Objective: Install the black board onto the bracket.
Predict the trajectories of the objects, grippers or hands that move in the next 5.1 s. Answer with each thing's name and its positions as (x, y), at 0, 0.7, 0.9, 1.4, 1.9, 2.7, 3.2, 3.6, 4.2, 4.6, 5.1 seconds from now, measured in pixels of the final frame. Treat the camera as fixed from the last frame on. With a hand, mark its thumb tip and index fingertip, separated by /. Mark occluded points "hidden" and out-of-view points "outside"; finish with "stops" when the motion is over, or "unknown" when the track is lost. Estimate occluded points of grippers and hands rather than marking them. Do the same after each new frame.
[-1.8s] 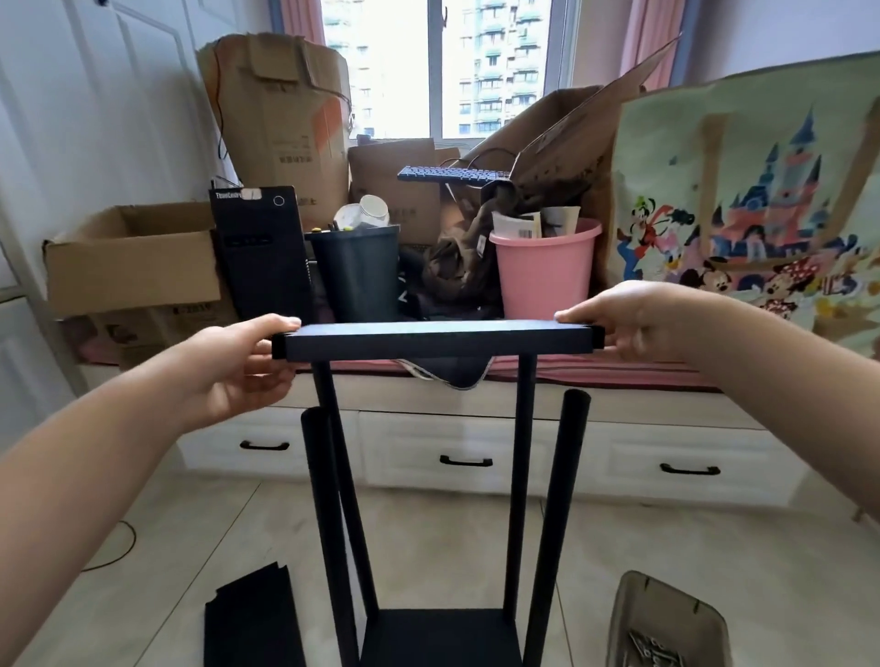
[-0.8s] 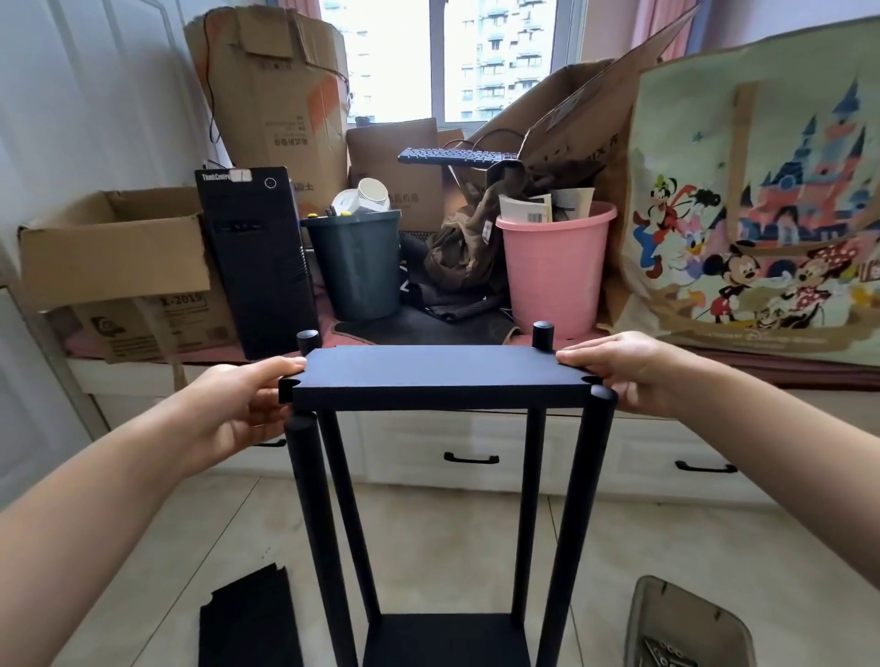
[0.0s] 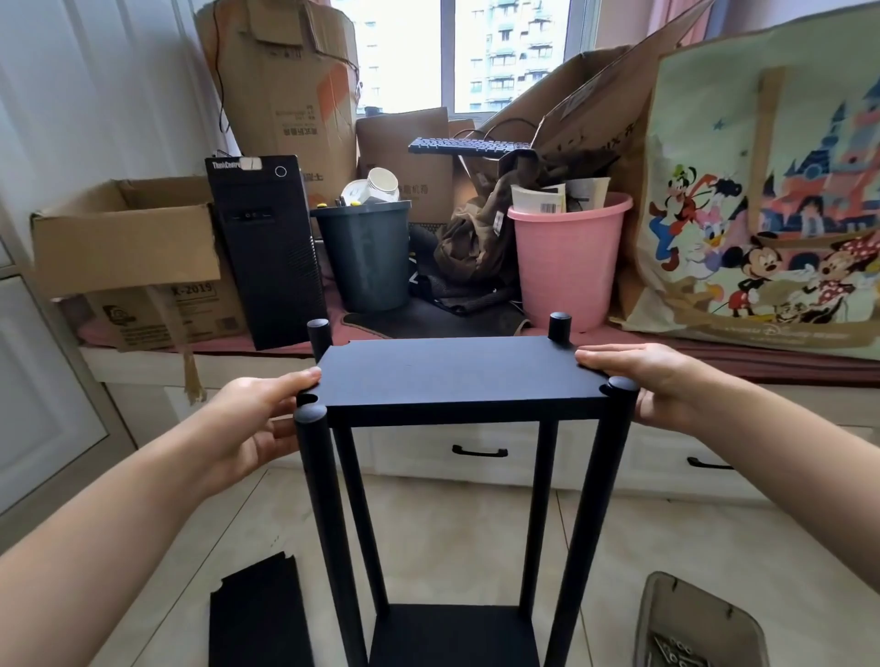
black notched shelf board: (454, 375) (468, 379) (471, 381) (466, 389) (470, 422) (460, 429) (460, 455) (463, 454) (463, 455) (465, 467) (464, 469)
left hand: (323, 371)/(330, 388) (330, 375)/(355, 394) (336, 379)/(353, 399) (326, 390)/(339, 398) (330, 428)/(345, 427) (334, 429)/(343, 434) (334, 459)/(344, 461) (330, 533)/(333, 467) (331, 520)/(337, 463) (283, 465)/(324, 461) (380, 433)/(372, 417)
right hand: (574, 365)/(572, 361) (586, 360)/(582, 366) (592, 361)/(588, 366) (590, 373)/(584, 375) (595, 401)/(576, 397) (584, 428)/(585, 424) (560, 444)/(553, 447) (564, 446)/(558, 450) (562, 449)/(553, 447) stops

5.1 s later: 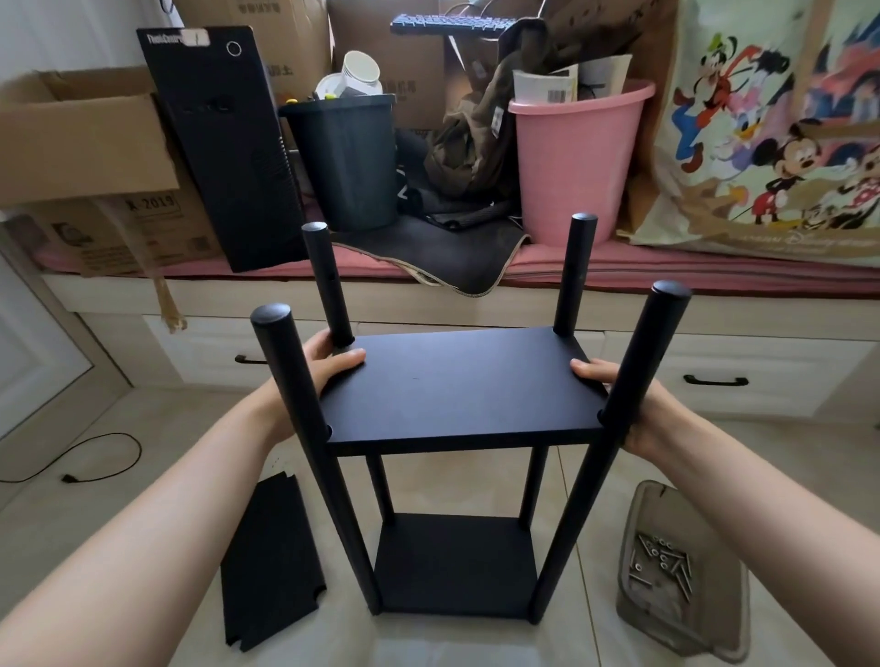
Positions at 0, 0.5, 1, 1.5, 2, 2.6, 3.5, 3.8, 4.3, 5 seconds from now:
black notched shelf board: (461, 386) (458, 391) (458, 405) (460, 422) (459, 426) (462, 442) (464, 458) stops
left hand: (368, 351)/(360, 336) (355, 365)/(360, 347) (358, 382)/(355, 343) (359, 397)/(356, 355) (357, 392)/(359, 370) (362, 412)/(358, 378) (368, 432)/(359, 398) stops
right hand: (567, 367)/(554, 368) (566, 367)/(556, 369) (565, 391)/(555, 395) (564, 411)/(555, 414) (562, 421)/(551, 422) (561, 435)/(548, 428) (558, 454)/(550, 447) stops

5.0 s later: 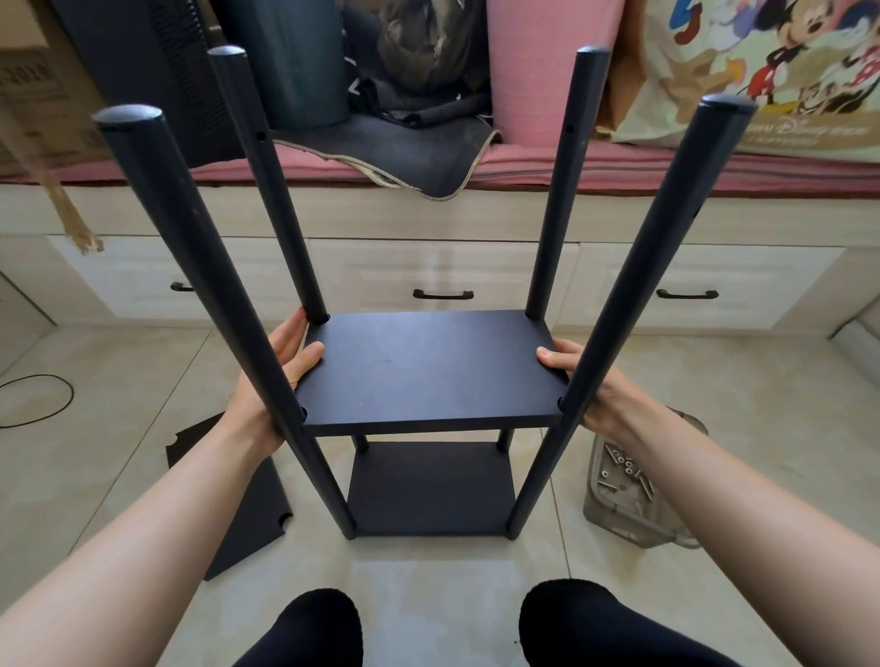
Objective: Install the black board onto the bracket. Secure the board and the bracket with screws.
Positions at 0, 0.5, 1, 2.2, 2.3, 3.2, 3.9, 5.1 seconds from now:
black notched shelf board: (429, 369) (428, 367) (426, 360) (441, 375) (444, 373) (448, 337) (418, 341) (405, 344)
black four-post bracket with base shelf: (430, 488) (430, 488) (427, 478) (445, 546) (448, 547) (462, 508) (447, 514) (432, 489)
left hand: (323, 341)/(307, 303) (321, 347)/(310, 339) (341, 371)/(353, 364) (436, 449)/(428, 420) (446, 447)/(437, 420) (469, 409)/(455, 384) (441, 411)/(430, 387) (425, 414)/(415, 388)
right hand: (533, 352)/(522, 346) (532, 350)/(521, 344) (588, 348)/(572, 346) (474, 421)/(463, 409) (479, 419)/(467, 404) (532, 402)/(516, 360) (488, 402)/(468, 373) (602, 518)/(596, 509)

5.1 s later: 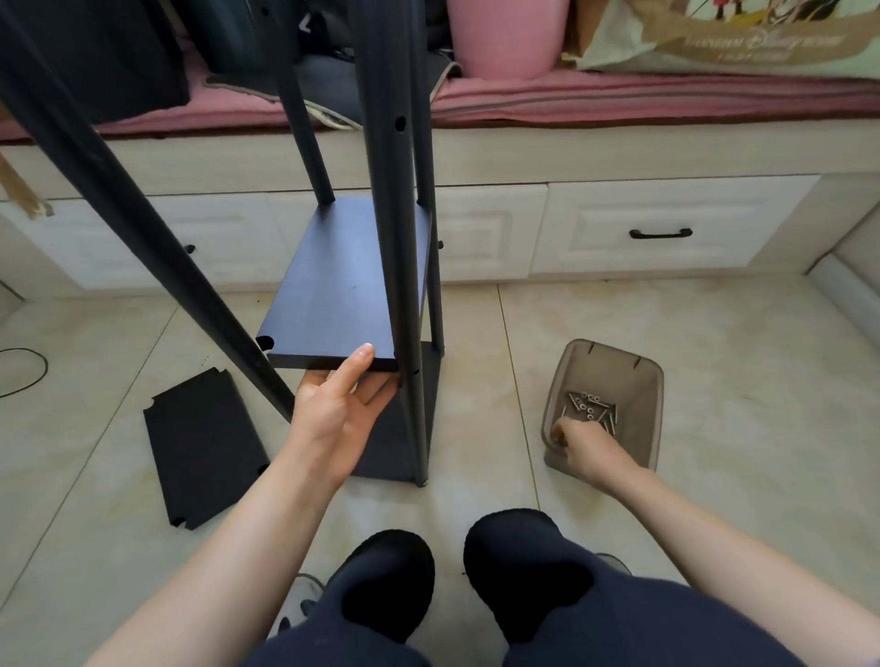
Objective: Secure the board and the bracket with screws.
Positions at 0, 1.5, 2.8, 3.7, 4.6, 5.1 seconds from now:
translucent gray plastic hardware box: (605, 408) (531, 451) stops
silver screw: hidden hidden (448, 395) (419, 391) (422, 385) (421, 383)
left hand: (369, 350)/(363, 328) (371, 353)/(373, 348) (373, 350)/(373, 332) (370, 351)/(366, 328) stops
right hand: (564, 449)/(560, 442) (508, 435)/(509, 434) (457, 405)/(455, 397) (433, 410)/(430, 396) (430, 397)/(427, 390) (425, 390)/(425, 384)

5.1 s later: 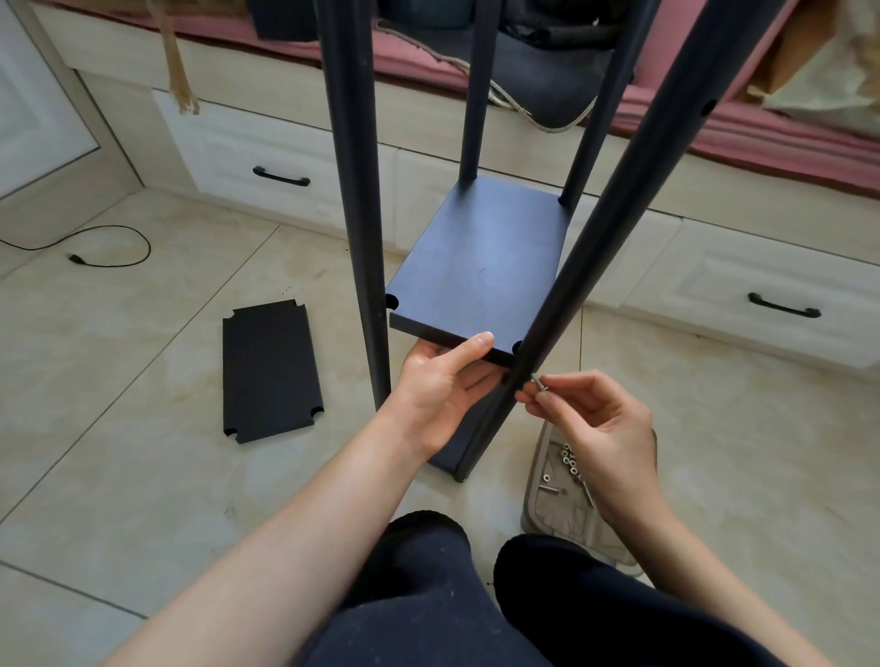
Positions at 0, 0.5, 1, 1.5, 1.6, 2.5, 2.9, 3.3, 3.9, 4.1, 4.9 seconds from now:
black notched shelf board: (483, 265) (481, 266) (481, 265) (479, 266) (480, 267) (485, 266) (487, 262) (491, 260) (489, 256) (492, 265) (507, 272)
left hand: (494, 338)/(492, 314) (493, 337)/(492, 314) (492, 337)/(492, 312) (493, 337)/(491, 314) (492, 339)/(490, 313) (501, 338)/(493, 319) (513, 367)/(495, 341) (537, 372)/(532, 314) (541, 360)/(531, 308) (542, 363)/(528, 320) (539, 364)/(528, 322)
right hand: (540, 393)/(544, 386) (542, 393)/(543, 387) (532, 386)/(542, 382) (528, 380)/(551, 348) (527, 382)/(550, 326) (535, 378)/(533, 336) (537, 379)/(533, 333) (546, 368)/(533, 331) (534, 310)/(507, 334) (534, 313)/(506, 336) (579, 472)/(575, 481)

